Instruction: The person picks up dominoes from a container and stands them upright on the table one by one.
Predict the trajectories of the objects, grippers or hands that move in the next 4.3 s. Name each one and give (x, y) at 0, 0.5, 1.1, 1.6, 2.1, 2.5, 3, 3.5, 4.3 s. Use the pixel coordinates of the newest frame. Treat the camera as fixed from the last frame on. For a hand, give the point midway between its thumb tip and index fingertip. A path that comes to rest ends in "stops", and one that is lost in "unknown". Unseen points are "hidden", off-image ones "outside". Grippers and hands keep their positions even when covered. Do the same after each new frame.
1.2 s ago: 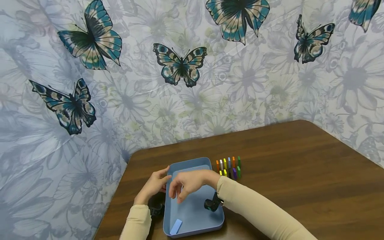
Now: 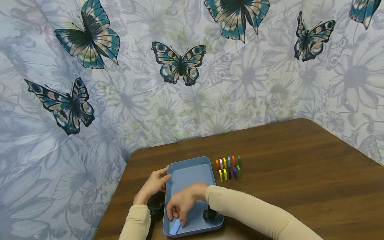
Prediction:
light blue domino: (175, 227) (175, 227) (175, 226) (175, 223) (173, 214) (175, 198) (180, 187) (189, 179) (200, 167)
right hand: (176, 225) (179, 226) (178, 227) (178, 223) (176, 214) (177, 200) (183, 189) (191, 179) (201, 166)

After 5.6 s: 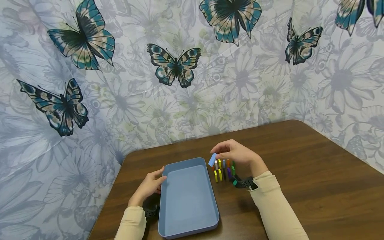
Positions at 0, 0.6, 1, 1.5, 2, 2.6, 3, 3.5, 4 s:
light blue domino: (213, 159) (219, 159) (225, 157) (231, 157) (236, 158) (238, 164) (238, 169) stops
right hand: (213, 156) (220, 156) (226, 155) (231, 154) (236, 155) (238, 163) (238, 167) (238, 170) (237, 170)

